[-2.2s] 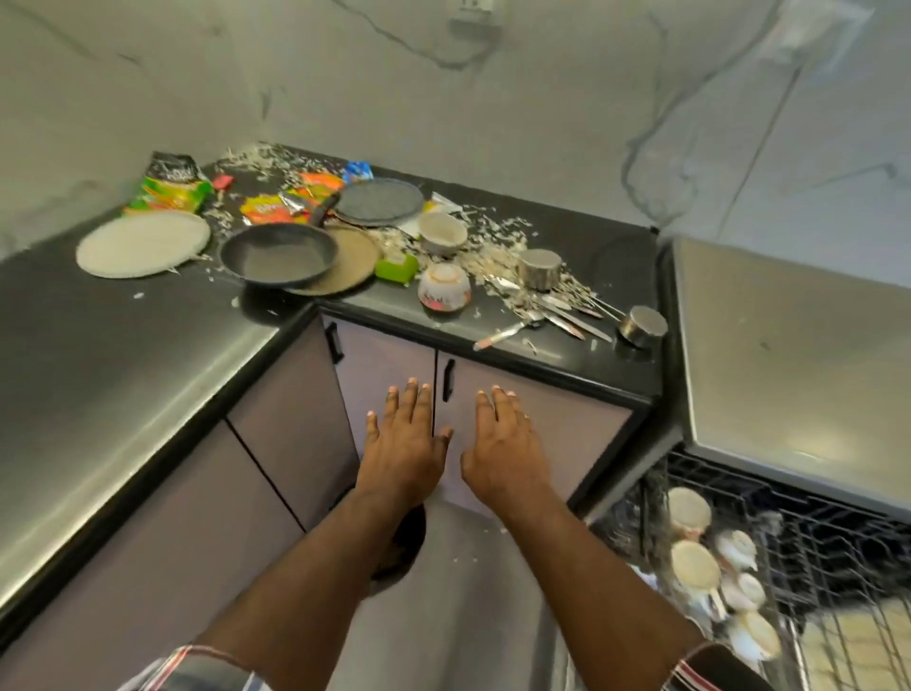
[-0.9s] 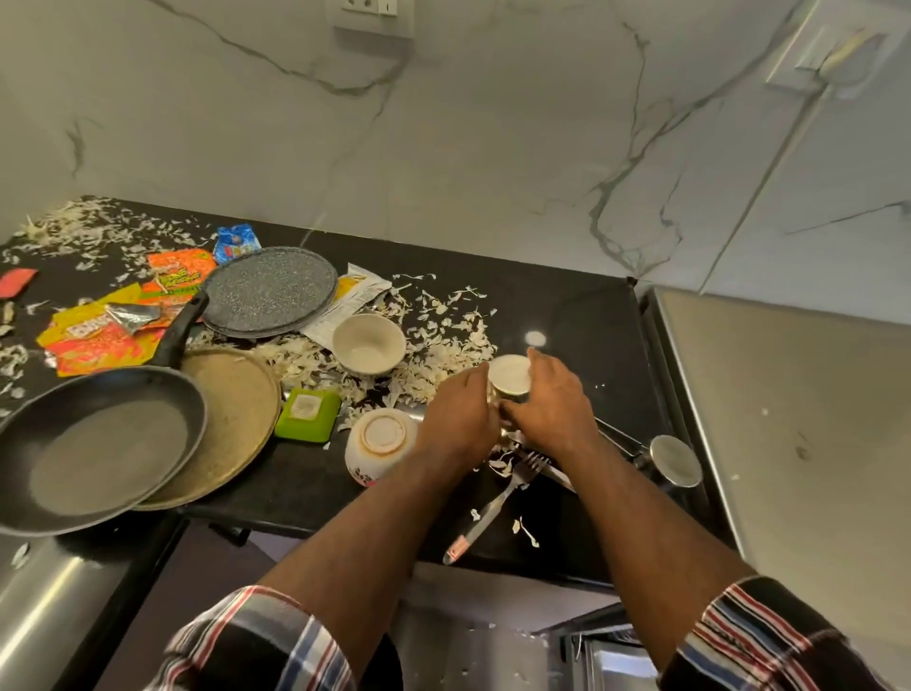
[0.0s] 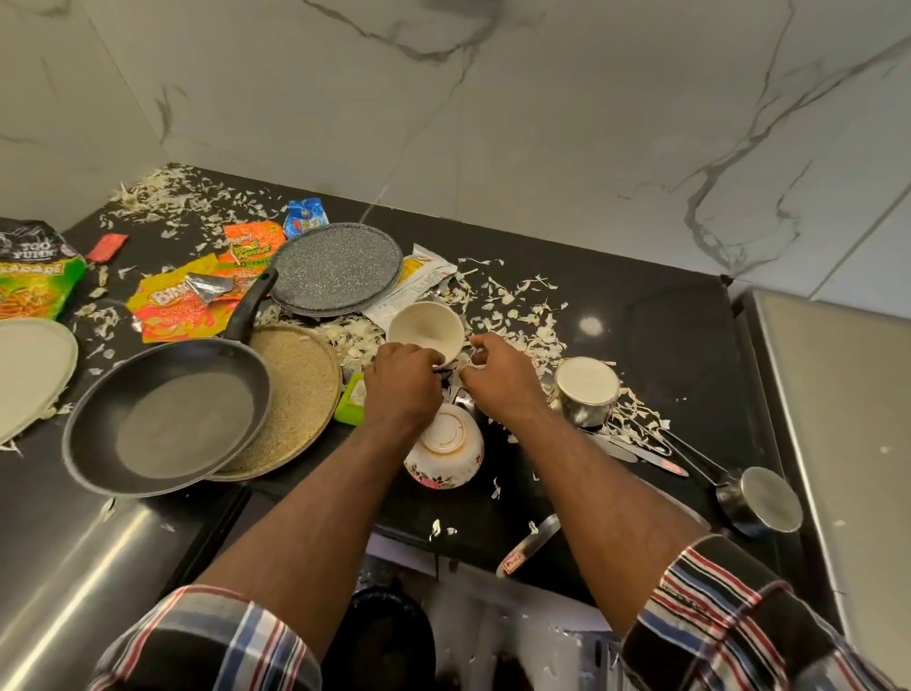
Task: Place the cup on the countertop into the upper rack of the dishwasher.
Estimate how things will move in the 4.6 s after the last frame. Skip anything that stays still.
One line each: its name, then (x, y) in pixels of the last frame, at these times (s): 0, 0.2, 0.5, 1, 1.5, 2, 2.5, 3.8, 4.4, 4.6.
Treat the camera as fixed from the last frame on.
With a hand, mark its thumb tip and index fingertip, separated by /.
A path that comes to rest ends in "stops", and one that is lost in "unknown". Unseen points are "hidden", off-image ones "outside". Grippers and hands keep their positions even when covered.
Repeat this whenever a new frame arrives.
cream bowl with dark pattern: (426, 332) (437, 342) (454, 360) (454, 361) (453, 361) (446, 360) (460, 340) (489, 341) (457, 331) (426, 325)
small green square dish: (352, 399) (352, 399) (369, 397) (397, 395) (373, 364) (380, 369) (389, 365) (419, 373) stops
left hand: (430, 372)/(439, 352) (440, 373)/(450, 361) (421, 369)/(415, 343) (405, 402)/(377, 366) (366, 351)/(375, 329) (369, 331)/(373, 347) (372, 331)/(387, 352) (399, 340)/(401, 345) (424, 381)/(400, 315) (456, 374)/(406, 318)
right hand: (468, 368)/(474, 339) (470, 362)/(482, 338) (480, 354)/(495, 333) (479, 364)/(491, 336) (479, 353)/(493, 326) (452, 347)/(459, 321) (496, 343)/(497, 333) (520, 352)/(527, 343) (487, 338)/(497, 333) (461, 331)/(465, 330)

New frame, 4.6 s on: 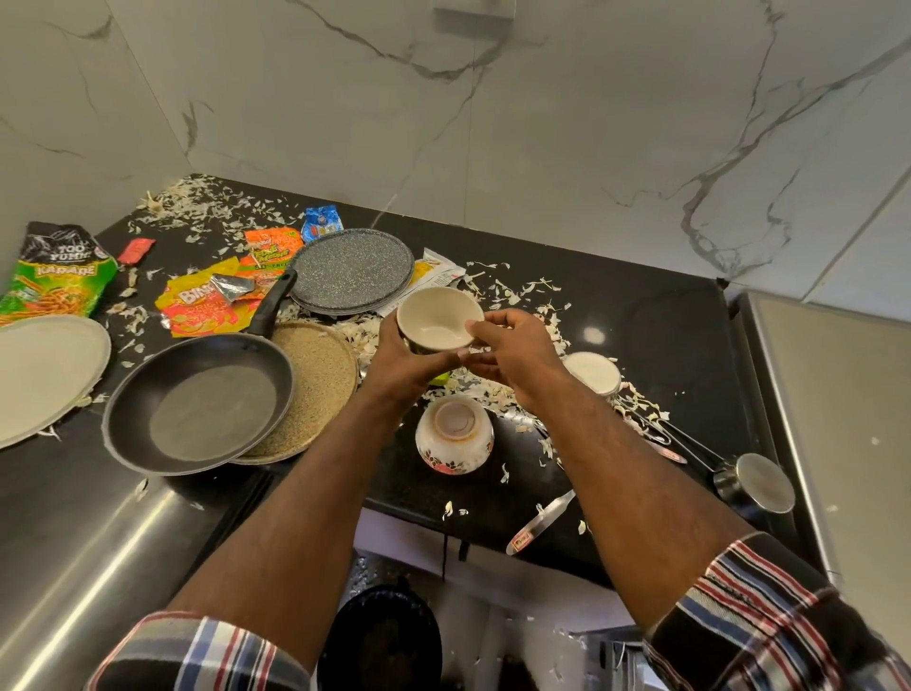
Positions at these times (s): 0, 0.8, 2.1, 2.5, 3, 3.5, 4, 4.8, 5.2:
cream bowl with dark pattern: (438, 319) (402, 344) outside outside outside outside outside outside outside
white floral bowl with orange rim: (454, 433) (492, 367) outside outside outside outside outside outside outside
left hand: (468, 363)/(420, 313) (400, 346)/(394, 338) outside outside outside outside outside outside outside
right hand: (472, 323)/(476, 323) (491, 346)/(482, 361) outside outside unknown

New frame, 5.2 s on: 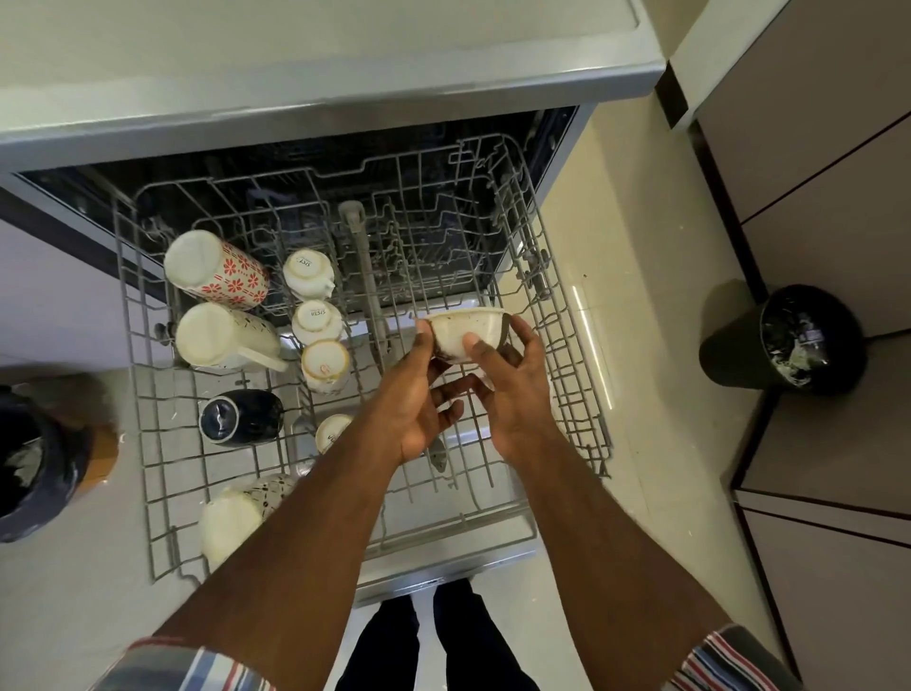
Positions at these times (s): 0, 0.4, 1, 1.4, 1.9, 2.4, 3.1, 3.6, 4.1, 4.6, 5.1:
cream bowl with dark pattern: (465, 333) (493, 312) (478, 316) (499, 315) (497, 306) stops
left hand: (424, 321)/(461, 342) (465, 351)/(478, 353) (440, 347)/(445, 341) (441, 349)/(446, 341) (431, 347)/(430, 338) (354, 389)/(321, 334) outside outside outside outside outside
right hand: (465, 345)/(500, 321) (476, 321)/(524, 285) (473, 328)/(499, 294) (487, 350)/(486, 336) (480, 360)/(472, 337) (386, 392)/(390, 326) outside outside outside outside outside

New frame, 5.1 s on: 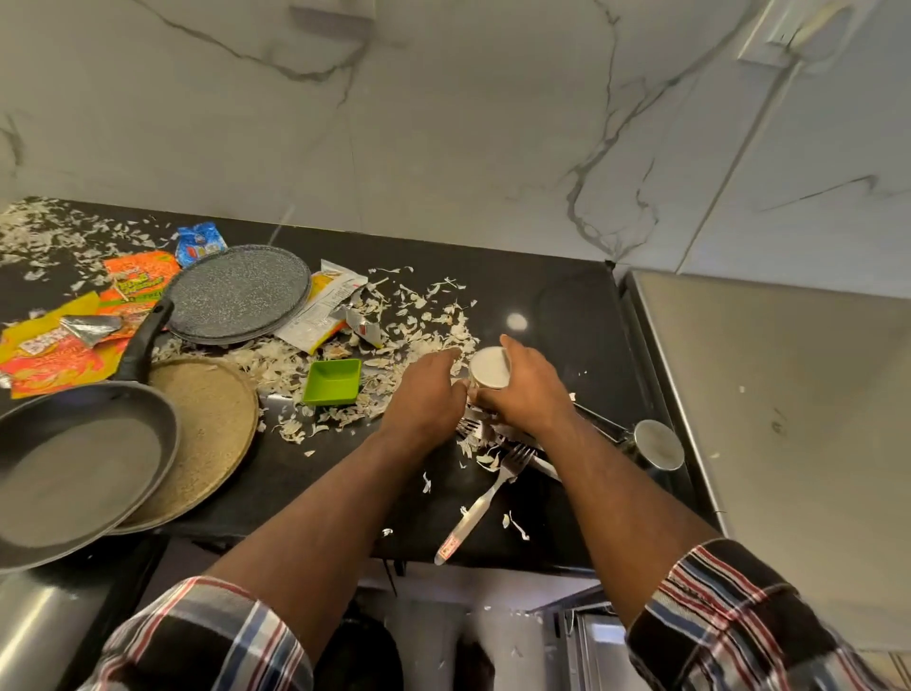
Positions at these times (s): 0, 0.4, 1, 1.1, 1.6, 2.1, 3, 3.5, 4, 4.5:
large steel measuring cup: (491, 372) (489, 309) (517, 342) (527, 344) (521, 328) (493, 334) (520, 389) (744, 607) outside outside
small steel measuring cup: (653, 447) (653, 447) (653, 447) (653, 447) (631, 420) (562, 418) (593, 419) (874, 662) outside outside
left hand: (463, 375)/(455, 341) (509, 345)/(496, 346) (504, 384)/(508, 373) (514, 385)/(515, 374) (519, 373)/(500, 350) (477, 375)/(465, 349) (504, 441)/(489, 408) (742, 686)/(722, 636) outside outside
right hand: (474, 394)/(506, 336) (497, 296)/(493, 315) (565, 351)/(569, 354) (592, 393)/(616, 370) (609, 396)/(610, 399) (556, 376)/(560, 402) (572, 432)/(580, 424) (828, 677)/(812, 654) outside outside

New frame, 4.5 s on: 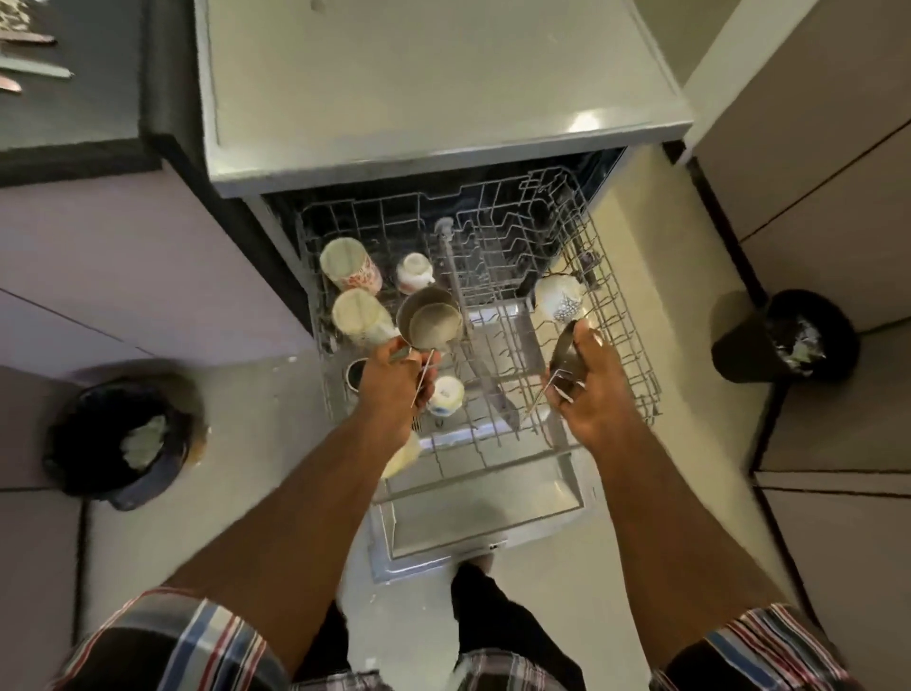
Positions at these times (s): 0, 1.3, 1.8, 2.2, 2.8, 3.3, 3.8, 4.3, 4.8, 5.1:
large steel measuring cup: (430, 321) (437, 336) (443, 338) (475, 336) (492, 308) (470, 312) (471, 318) (471, 326) (478, 326) (482, 326)
small steel measuring cup: (568, 359) (482, 374) (490, 374) stops
left hand: (418, 357)/(422, 344) (429, 366)/(422, 352) (434, 369)/(425, 352) (449, 362)/(446, 329) (449, 347)/(442, 325) (448, 343)/(440, 327) (445, 344)/(436, 328) (434, 354)/(426, 330) (413, 368)/(384, 324) (343, 364)/(294, 326)
right hand: (574, 324)/(567, 338) (468, 389)/(493, 358) (484, 344)/(503, 338) (491, 302)/(476, 352) (480, 329)/(499, 289) (461, 332)/(478, 288) (463, 338)/(478, 295) (465, 351)/(478, 300) (441, 354)/(441, 297) (349, 367)/(352, 299)

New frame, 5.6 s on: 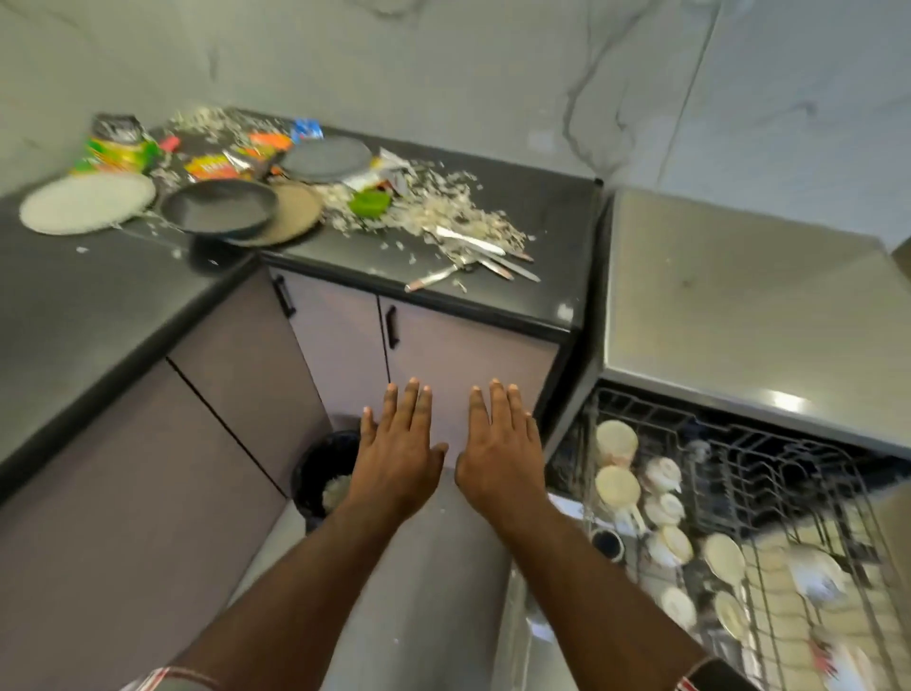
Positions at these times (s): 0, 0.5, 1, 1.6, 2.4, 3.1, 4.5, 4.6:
small green square dish: (370, 204) (370, 204) (370, 204) (369, 200) (390, 185) (443, 269) (787, 592) (813, 593)
left hand: (443, 435)/(420, 380) (370, 298)/(346, 249) (360, 227)/(342, 194) (351, 197)/(343, 183) (375, 174)/(381, 181) (429, 271)/(439, 261) (773, 589)/(762, 574) (779, 586)/(773, 569)
right hand: (460, 442)/(480, 383) (377, 297)/(393, 245) (371, 224)/(386, 186) (379, 194)/(388, 192) (392, 160)/(390, 167) (432, 262)/(450, 260) (809, 595)/(798, 578) (824, 596)/(824, 576)

